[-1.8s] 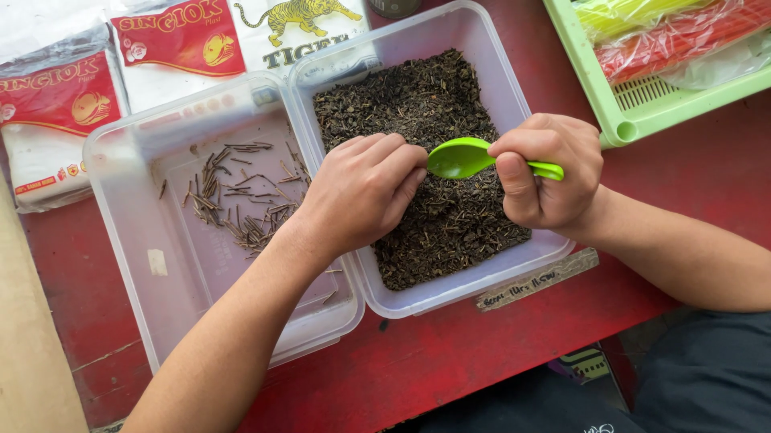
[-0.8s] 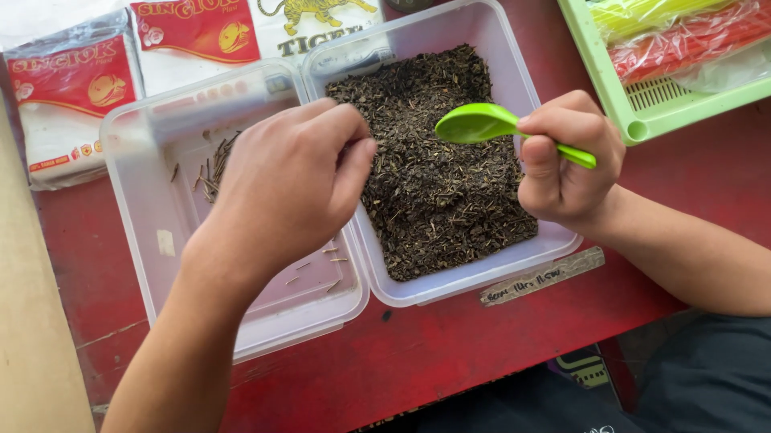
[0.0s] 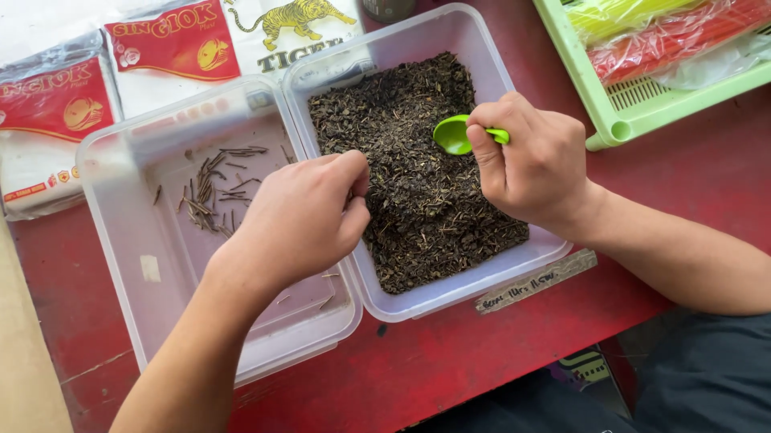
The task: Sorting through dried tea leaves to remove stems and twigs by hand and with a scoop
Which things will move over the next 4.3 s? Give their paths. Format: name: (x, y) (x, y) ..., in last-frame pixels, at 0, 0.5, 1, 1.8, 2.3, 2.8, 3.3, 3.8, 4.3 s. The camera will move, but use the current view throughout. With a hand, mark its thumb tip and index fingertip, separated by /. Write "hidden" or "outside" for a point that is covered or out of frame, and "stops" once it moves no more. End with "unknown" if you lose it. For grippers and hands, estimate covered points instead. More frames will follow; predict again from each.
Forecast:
left hand: (350, 207)/(351, 201) (368, 194)/(358, 194) (385, 197)/(359, 202) (418, 196)/(390, 197) (413, 190)/(397, 184) (407, 186)/(402, 183) (405, 184)/(399, 182) (406, 177)/(401, 178) (402, 172)/(400, 168)
right hand: (474, 124)/(477, 124) (491, 160)/(486, 144) (504, 179)/(499, 160) (480, 176)/(475, 161) (482, 184)/(476, 171) (491, 172)/(488, 157) (493, 166)/(489, 151) (493, 169)/(491, 151) (499, 167)/(497, 148)

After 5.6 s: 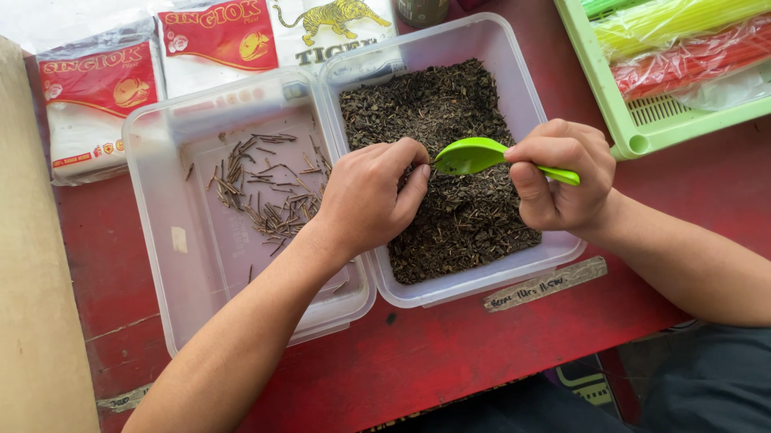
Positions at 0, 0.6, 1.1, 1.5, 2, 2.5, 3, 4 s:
left hand: (425, 167)/(422, 168) (426, 176)/(417, 173) (423, 163)/(422, 169) (428, 173)/(425, 173) (426, 183)/(422, 179) (430, 175)/(423, 175) (429, 181)/(424, 175) (275, 190)/(257, 209)
right hand: (516, 164)/(512, 153) (517, 152)/(514, 145) (516, 151)/(512, 145) (510, 150)/(511, 142) (505, 146)/(506, 141) (478, 150)/(479, 144) (473, 161)/(475, 153) (497, 151)/(493, 144)

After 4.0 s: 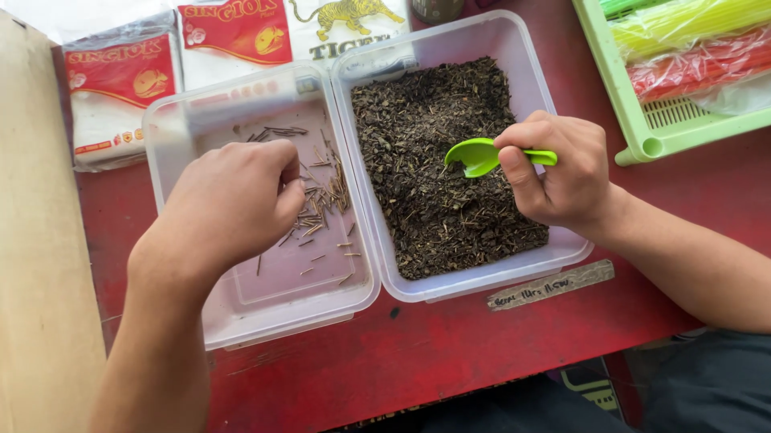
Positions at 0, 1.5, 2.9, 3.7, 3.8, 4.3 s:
left hand: (285, 182)/(267, 200) (384, 158)/(370, 168) (387, 164)/(371, 173) stops
right hand: (505, 150)/(502, 143) (506, 116)/(512, 112) (520, 96)/(516, 89) (525, 101)/(528, 103) (523, 101)/(524, 101) (504, 136)/(505, 134)

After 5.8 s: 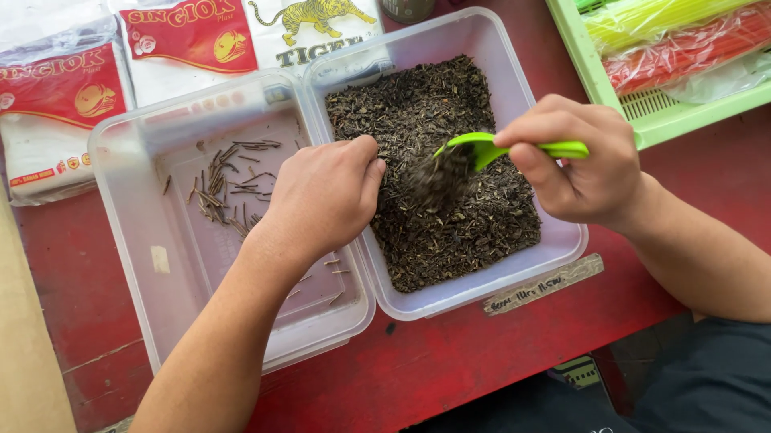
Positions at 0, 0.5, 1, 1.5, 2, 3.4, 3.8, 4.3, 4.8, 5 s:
left hand: (380, 164)/(356, 178) (381, 165)/(358, 180) (392, 192)/(376, 188) (394, 196)/(396, 196) (394, 201)/(395, 194) (383, 169)/(407, 159) (384, 195)/(395, 188) (387, 178)/(395, 183) stops
right hand: (516, 147)/(501, 141) (520, 108)/(523, 116) (500, 126)/(503, 133) (505, 124)/(505, 130) (512, 113)/(510, 112) (510, 143)/(502, 132) (507, 145)/(502, 134) (509, 152)/(501, 138) (509, 150)/(501, 137) (511, 141)/(504, 131)

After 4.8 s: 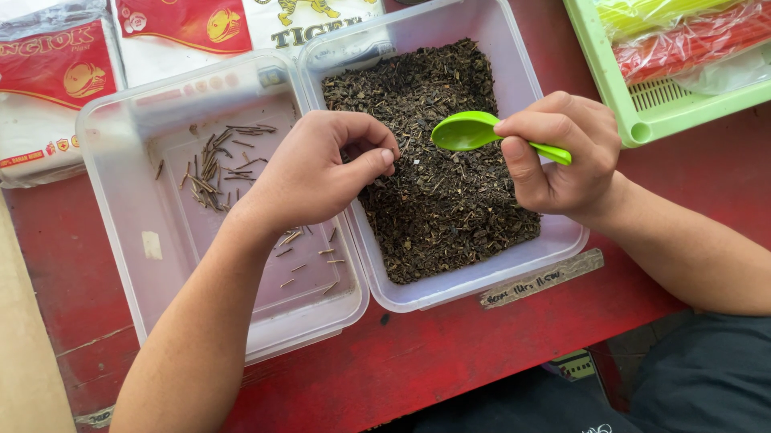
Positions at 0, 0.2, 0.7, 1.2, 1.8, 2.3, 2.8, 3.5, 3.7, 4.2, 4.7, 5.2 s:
left hand: (384, 159)/(394, 167) (385, 163)/(389, 170) (308, 183)/(314, 193) (350, 173)/(336, 175) (388, 156)/(374, 150) (384, 161)/(383, 157) (389, 166)/(393, 161) (391, 171)/(399, 167) (392, 173)/(398, 167) (388, 169)/(388, 170) (398, 166)/(384, 170) (392, 160)/(387, 163)
right hand: (512, 141)/(504, 127) (514, 131)/(507, 121) (524, 115)/(516, 113) (510, 120)/(504, 107) (488, 133)/(475, 115) (486, 147)/(467, 129) (486, 154)/(468, 136) (494, 136)/(477, 115) (495, 136)/(481, 115) (521, 98)/(510, 97) (520, 98)/(511, 100) (516, 92)/(506, 97)

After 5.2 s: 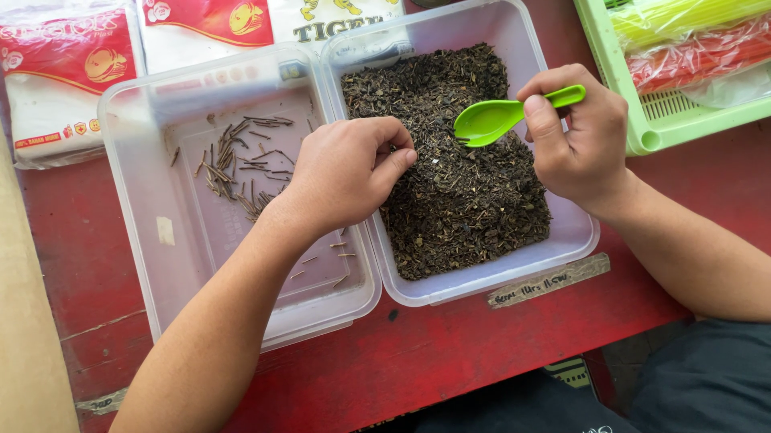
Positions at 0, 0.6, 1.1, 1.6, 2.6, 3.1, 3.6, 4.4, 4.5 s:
short brown tea stem: (463, 141) (460, 163) (460, 162) (464, 158) (462, 158) (463, 159) (461, 161) (445, 156) (436, 147)
left hand: (410, 155)/(404, 158) (409, 154)/(401, 161) (402, 152)/(398, 160) (370, 110)/(365, 126) (324, 192)/(326, 188) (327, 183)/(315, 116) (463, 167)/(435, 160) (442, 159)/(435, 164) (433, 151)/(425, 152)
right hand: (535, 93)/(525, 97) (542, 118)/(531, 118) (546, 114)/(532, 116) (551, 106)/(538, 110) (544, 109)/(532, 112) (543, 109)/(533, 113) (547, 106)/(537, 107) (551, 122)/(541, 121) (553, 115)/(543, 114)

